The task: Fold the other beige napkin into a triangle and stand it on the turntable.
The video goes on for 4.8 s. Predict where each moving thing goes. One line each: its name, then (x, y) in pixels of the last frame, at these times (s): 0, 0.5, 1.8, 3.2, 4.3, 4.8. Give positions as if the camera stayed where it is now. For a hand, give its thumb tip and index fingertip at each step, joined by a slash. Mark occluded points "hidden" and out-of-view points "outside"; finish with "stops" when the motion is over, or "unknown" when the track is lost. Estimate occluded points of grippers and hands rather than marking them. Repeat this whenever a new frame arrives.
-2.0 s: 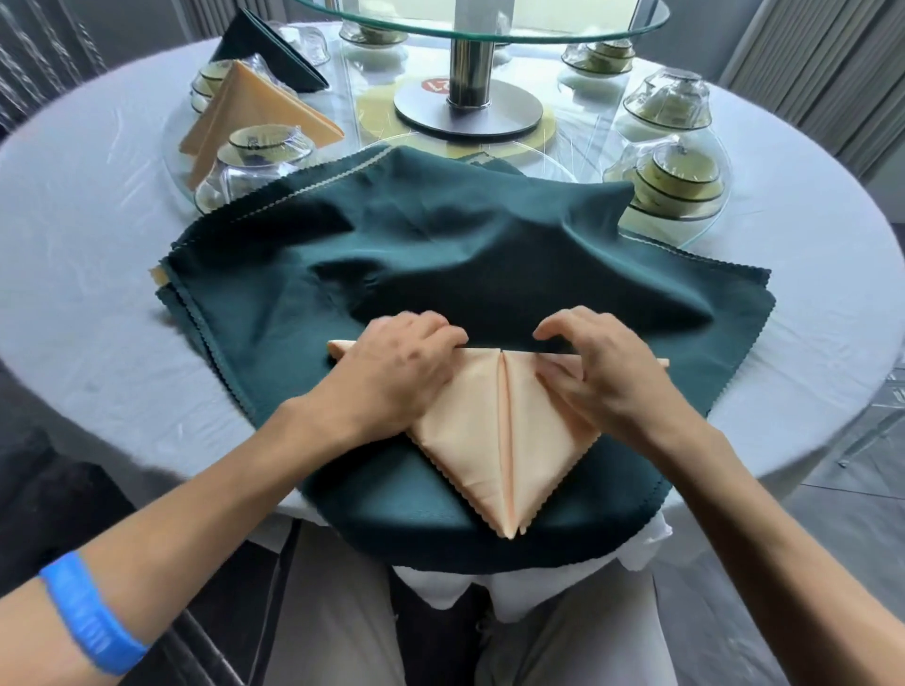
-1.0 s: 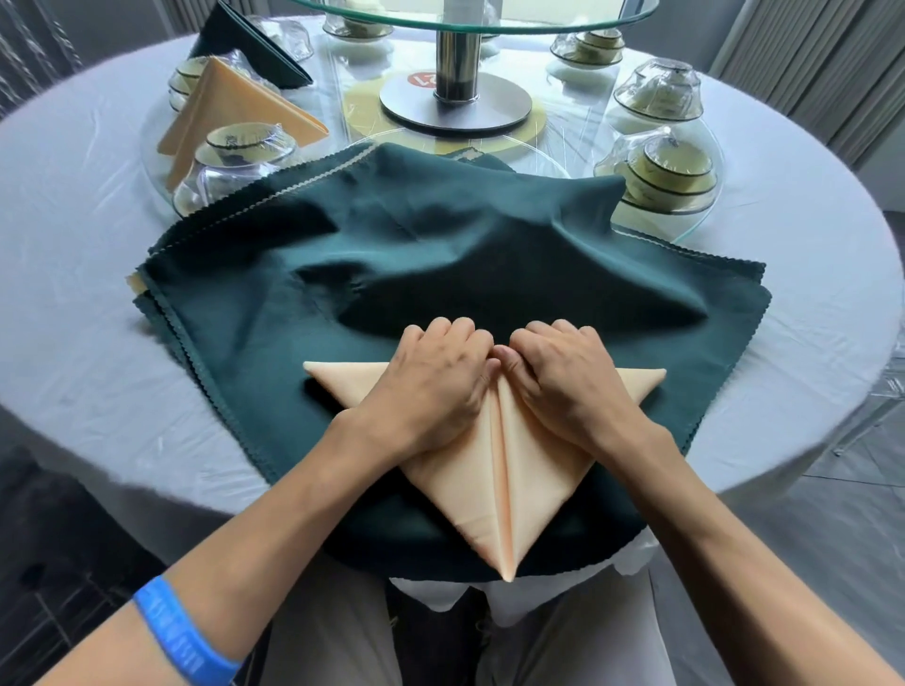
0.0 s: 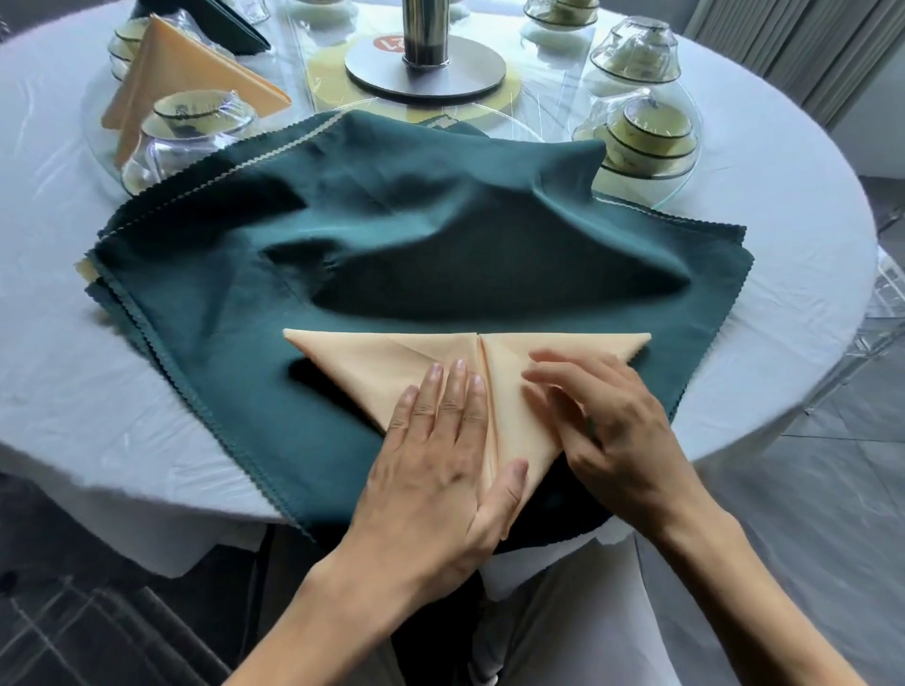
beige napkin: (488, 396) (466, 377) (482, 393) (494, 418) (467, 409) (495, 425)
left hand: (509, 458)/(470, 384) (497, 471)/(479, 399) (410, 370)/(431, 314) (468, 389)/(482, 335) (449, 445)/(441, 382) (432, 438)/(435, 375)
right hand: (545, 393)/(526, 376) (497, 420)/(494, 365) (466, 485)/(467, 426) (541, 390)/(535, 326) (479, 419)/(492, 371) (586, 442)/(585, 396)

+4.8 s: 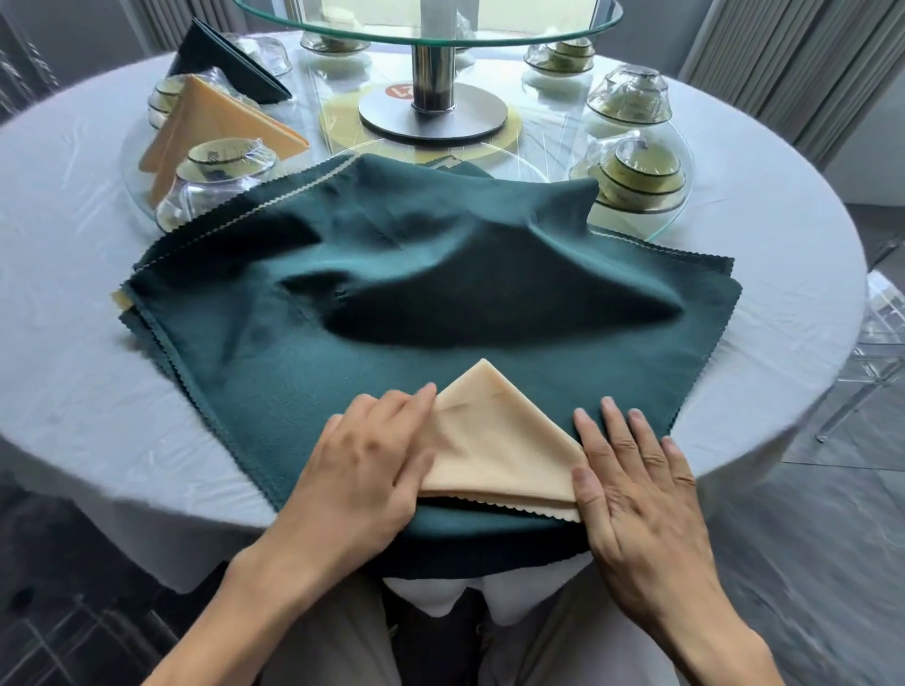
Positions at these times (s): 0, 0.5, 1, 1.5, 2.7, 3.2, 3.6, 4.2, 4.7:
beige napkin: (495, 446) (562, 430) hidden (480, 398) (512, 291) (521, 263) (537, 253) hidden (294, 126)
dark green napkin: (438, 325) (438, 325) (438, 325) (438, 325) (438, 325) (457, 292) (459, 258) (455, 404) (401, 400)
stack of green and beige napkins: (133, 315) (133, 315) (133, 315) (133, 315) (133, 315) (150, 308) (168, 300) (206, 282) (142, 284)
left hand: (435, 456)/(439, 397) (535, 490)/(545, 500) (481, 445)/(498, 362) (452, 420)/(416, 377) (415, 242)/(411, 222) (385, 152)/(366, 155) (380, 157)/(395, 132) (393, 362)/(424, 343) (375, 317)/(369, 300)
right hand: (582, 462)/(582, 419) (522, 466)/(513, 398) (563, 413)/(532, 430) (484, 420)/(482, 375) (532, 360)/(530, 369) (534, 360)/(528, 355) (549, 350)/(548, 351) (584, 192)/(572, 205) (378, 203)/(391, 207)

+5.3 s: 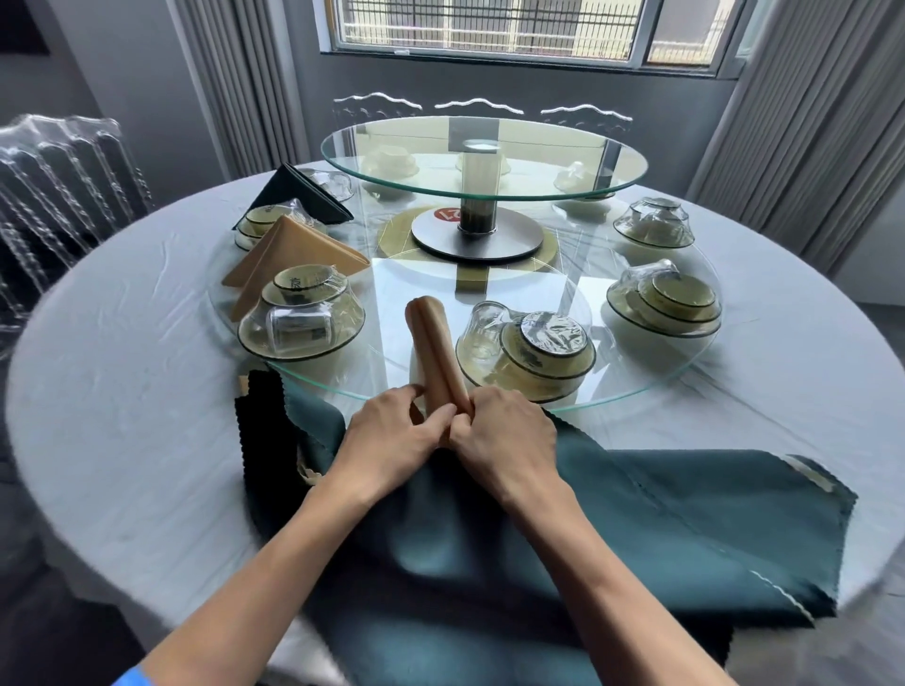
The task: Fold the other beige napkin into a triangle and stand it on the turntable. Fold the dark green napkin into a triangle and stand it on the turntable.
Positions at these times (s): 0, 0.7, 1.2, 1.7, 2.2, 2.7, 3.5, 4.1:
beige napkin: (437, 361) (426, 329) (421, 321) (301, 280) stops
dark green napkin: (474, 537) (474, 537) (474, 537) (474, 537) (474, 537) (474, 537) (474, 537) (520, 580)
stack of green and beige napkins: (290, 438) (290, 438) (290, 438) (290, 438) (290, 438) (290, 438) (290, 438) (418, 520)
left hand: (454, 402)/(439, 399) (388, 386)/(389, 378) (376, 364)/(376, 336) (400, 379)/(400, 341) (532, 424)/(551, 393) (474, 413)/(480, 382) (413, 419)/(408, 383) (401, 620)/(410, 506)
right hand: (464, 408)/(470, 414) (446, 385)/(457, 392) (462, 380)/(478, 401) (617, 384)/(632, 368) (566, 414)/(580, 393) (508, 468)/(501, 430) (561, 497)/(585, 481) (618, 548)/(634, 548)

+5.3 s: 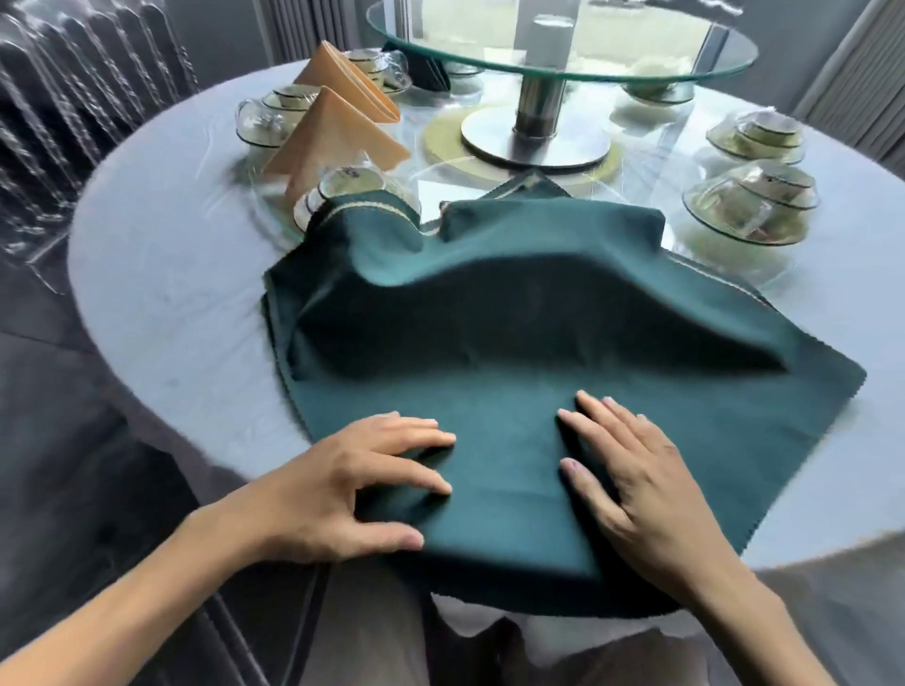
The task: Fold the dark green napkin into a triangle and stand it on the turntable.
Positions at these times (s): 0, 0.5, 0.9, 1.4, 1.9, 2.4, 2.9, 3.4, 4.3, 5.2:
dark green napkin: (516, 382) (516, 389) (536, 384) (545, 368) (550, 348) (548, 364) (543, 382) (531, 389) (532, 383) (524, 353)
left hand: (417, 539)/(452, 486) (408, 523)/(433, 514) (401, 373)/(428, 393) (436, 393)/(424, 430) (459, 330)/(401, 380) (426, 436)/(446, 400) (453, 489)/(440, 494) (480, 473)/(470, 381) (465, 499)/(477, 472) (457, 441)/(482, 442)
right hand: (567, 463)/(559, 417) (571, 482)/(559, 423) (623, 521)/(602, 448) (677, 430)/(698, 477) (694, 362)/(739, 421) (644, 487)/(623, 441) (726, 512)/(699, 501) (596, 423)/(599, 347) (599, 384)/(586, 366) (589, 202)/(588, 211)

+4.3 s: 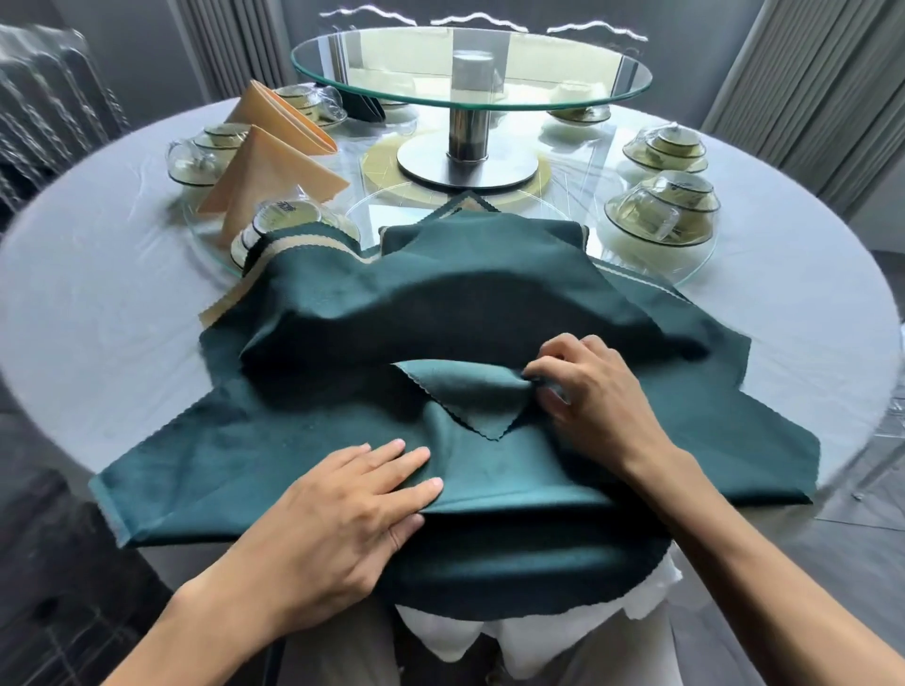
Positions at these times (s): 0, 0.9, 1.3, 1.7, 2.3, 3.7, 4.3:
dark green napkin: (481, 396) (464, 364) (472, 363) (471, 360) (470, 356) (469, 382) (459, 376)
left hand: (416, 518)/(430, 489) (407, 461)/(432, 459) (378, 381)/(370, 369) (314, 357)/(304, 343) (399, 459)/(409, 417) (453, 490)/(452, 461) (482, 502)/(469, 446)
right hand: (540, 390)/(527, 374) (512, 221)/(513, 229) (514, 223)/(521, 232) (513, 223)/(519, 230) (512, 214)/(520, 222) (523, 253)/(527, 255) (515, 240)/(522, 234)

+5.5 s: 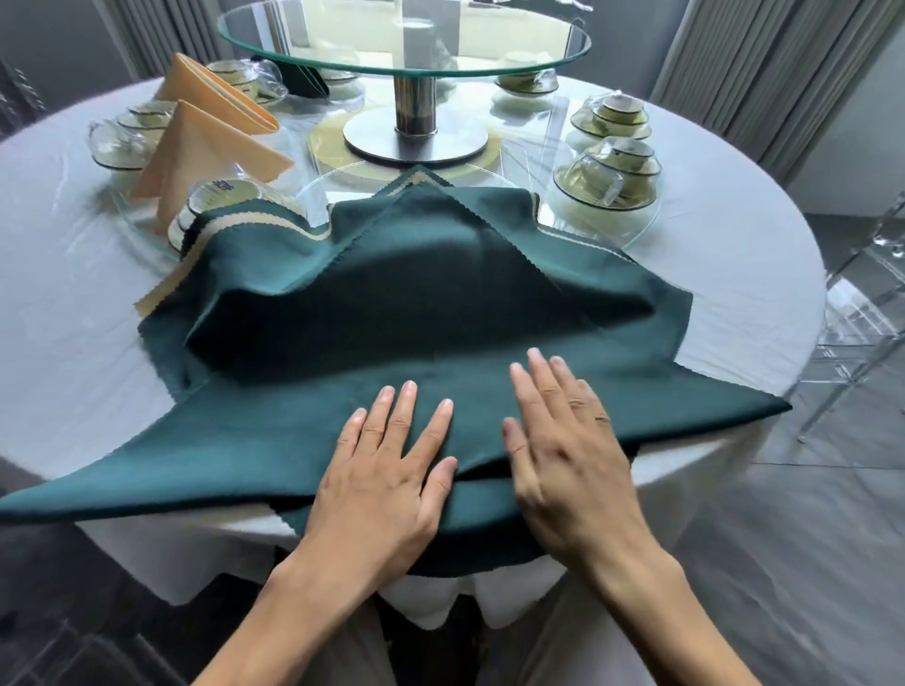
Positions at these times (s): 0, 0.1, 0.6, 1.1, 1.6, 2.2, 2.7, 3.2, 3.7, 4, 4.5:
dark green napkin: (431, 354) (424, 353) (418, 365) (421, 366) (419, 362) (460, 397) (462, 384) (462, 380) (445, 380) stops
left hand: (444, 462)/(435, 414) (447, 461)/(438, 414) (200, 520)/(213, 440) (78, 487)/(75, 465) (33, 337)/(71, 319) (329, 320)/(319, 331) (338, 290)/(329, 286) (333, 281)/(326, 258) (252, 424)/(237, 396) (251, 442)/(239, 407) (240, 436)/(231, 425)
right hand: (509, 428)/(518, 377) (466, 447)/(476, 396) (475, 456)/(485, 404) (476, 458)/(486, 404) (380, 482)/(392, 458) (401, 575)/(410, 494) (413, 508)/(404, 470) (393, 491)/(405, 439) (391, 495)/(400, 433) (390, 485)/(407, 431) (392, 488)/(410, 426)

